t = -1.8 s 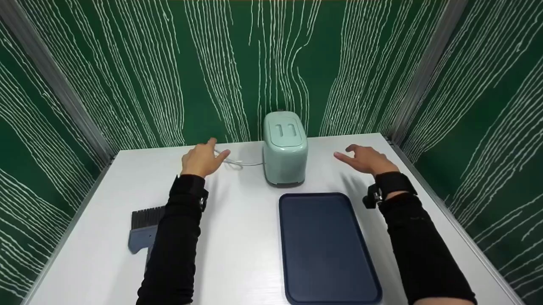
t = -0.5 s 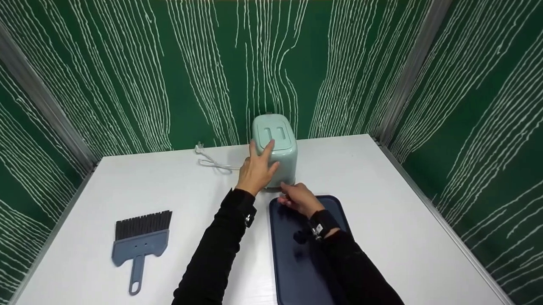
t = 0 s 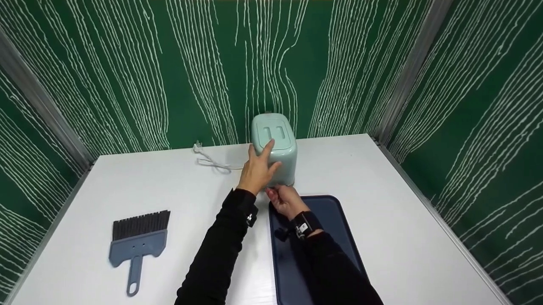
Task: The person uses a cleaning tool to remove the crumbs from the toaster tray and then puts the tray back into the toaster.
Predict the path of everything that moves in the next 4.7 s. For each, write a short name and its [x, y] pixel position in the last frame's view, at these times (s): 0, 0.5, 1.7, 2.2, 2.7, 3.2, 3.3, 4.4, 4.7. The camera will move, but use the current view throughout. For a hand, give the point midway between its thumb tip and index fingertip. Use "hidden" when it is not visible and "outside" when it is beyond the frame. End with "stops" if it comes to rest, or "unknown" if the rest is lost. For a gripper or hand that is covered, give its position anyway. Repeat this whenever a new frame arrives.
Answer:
right hand: [282, 186] [281, 185] [285, 187] [286, 189] [288, 193] [292, 191] stops

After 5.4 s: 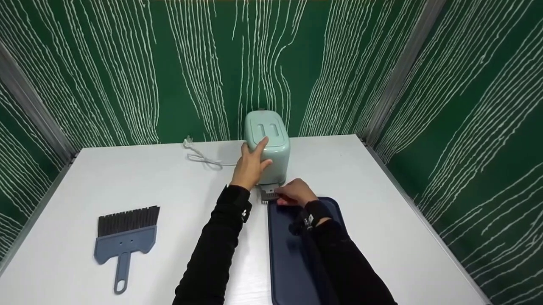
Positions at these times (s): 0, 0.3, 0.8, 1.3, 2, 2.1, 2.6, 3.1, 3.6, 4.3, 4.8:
metal toaster crumb tray with gray handle: [268, 192] [269, 193] [270, 195] [271, 197] [272, 198] [272, 198] [272, 199] [272, 200] [274, 201] [275, 204] [278, 206]
pile of yellow crumbs: hidden hidden hidden hidden hidden hidden [272, 185] [273, 187] [273, 188] [275, 192] [276, 196]
right hand: [287, 192] [288, 191] [290, 194] [289, 200] [286, 203] [287, 203] [287, 204] [287, 205] [288, 207] [289, 213] [292, 216]

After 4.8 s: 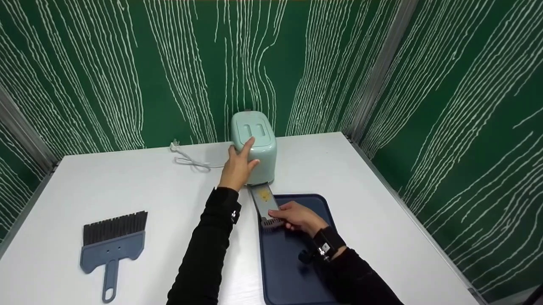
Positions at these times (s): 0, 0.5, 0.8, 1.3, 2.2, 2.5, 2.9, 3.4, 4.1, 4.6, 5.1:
metal toaster crumb tray with gray handle: [266, 205] [270, 205] [272, 206] [276, 204] [275, 198] [272, 195] [267, 192] [261, 193] [260, 187] [276, 182] [283, 191]
pile of yellow crumbs: [265, 195] [267, 195] [270, 196] [274, 193] [272, 186] [271, 183] [266, 181] [261, 181] [261, 175] [280, 168] [287, 178]
left hand: [267, 147] [268, 147] [267, 147] [266, 148] [261, 169] [273, 186] [279, 195] [274, 195] [273, 191] [289, 186] [295, 194]
right hand: [281, 214] [284, 215] [286, 217] [291, 216] [289, 210] [285, 207] [280, 207] [271, 205] [272, 199] unknown

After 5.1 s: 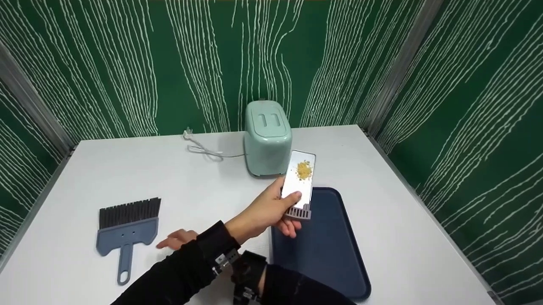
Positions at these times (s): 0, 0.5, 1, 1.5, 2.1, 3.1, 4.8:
metal toaster crumb tray with gray handle: [300, 184] [298, 192] [295, 191] [289, 189] [287, 188] [283, 187] [284, 192]
blue hand brush with black bristles: [127, 232] [127, 232] [128, 233] [137, 236] [157, 239] [177, 224] hidden
pile of yellow crumbs: [304, 170] [303, 177] [300, 177] [295, 174] [292, 174] [288, 173] [290, 178]
left hand: [312, 187] [309, 197] [305, 197] [301, 193] [298, 191] [294, 189] [294, 195]
right hand: [174, 248] [141, 269] [137, 266] [155, 260] [189, 234] [211, 226] unknown

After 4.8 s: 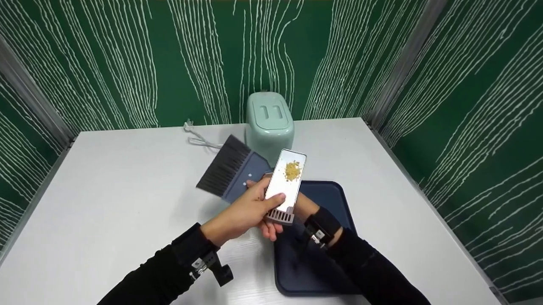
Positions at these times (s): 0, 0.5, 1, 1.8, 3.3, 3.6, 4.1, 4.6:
metal toaster crumb tray with gray handle: [286, 186] [287, 191] [285, 198] [286, 207] [281, 210] [281, 209] [287, 205] [293, 205]
blue hand brush with black bristles: hidden [276, 162] [319, 155] [350, 171] [341, 196] [334, 198] [336, 200] [346, 202]
pile of yellow crumbs: [292, 171] [294, 176] [293, 184] [295, 196] [293, 206] [295, 207] [299, 208] [304, 209]
left hand: [297, 189] [296, 197] [296, 203] [295, 214] [289, 207] [290, 203] stops

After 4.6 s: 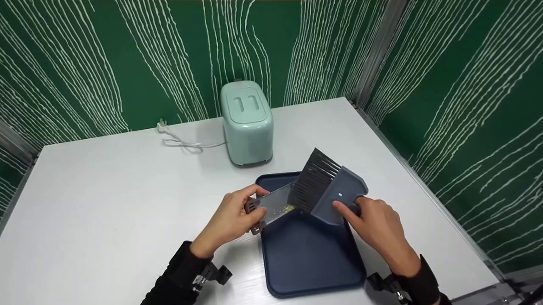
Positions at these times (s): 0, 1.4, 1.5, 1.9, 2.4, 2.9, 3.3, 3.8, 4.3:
metal toaster crumb tray with gray handle: [277, 204] [275, 210] [275, 211] [280, 202] [282, 197] [280, 196] [274, 195] [277, 195] [281, 194]
blue hand brush with black bristles: [333, 193] [324, 195] [321, 195] [333, 191] [349, 192] [349, 194] [325, 202] [324, 204] [340, 201]
pile of yellow crumbs: [288, 208] hidden hidden [300, 211] [298, 205] [297, 205] [299, 207] [301, 209] [304, 212]
right hand: [358, 211] [350, 217] [347, 216] [356, 213] [371, 214] [372, 216] [352, 225] [351, 226] [366, 222]

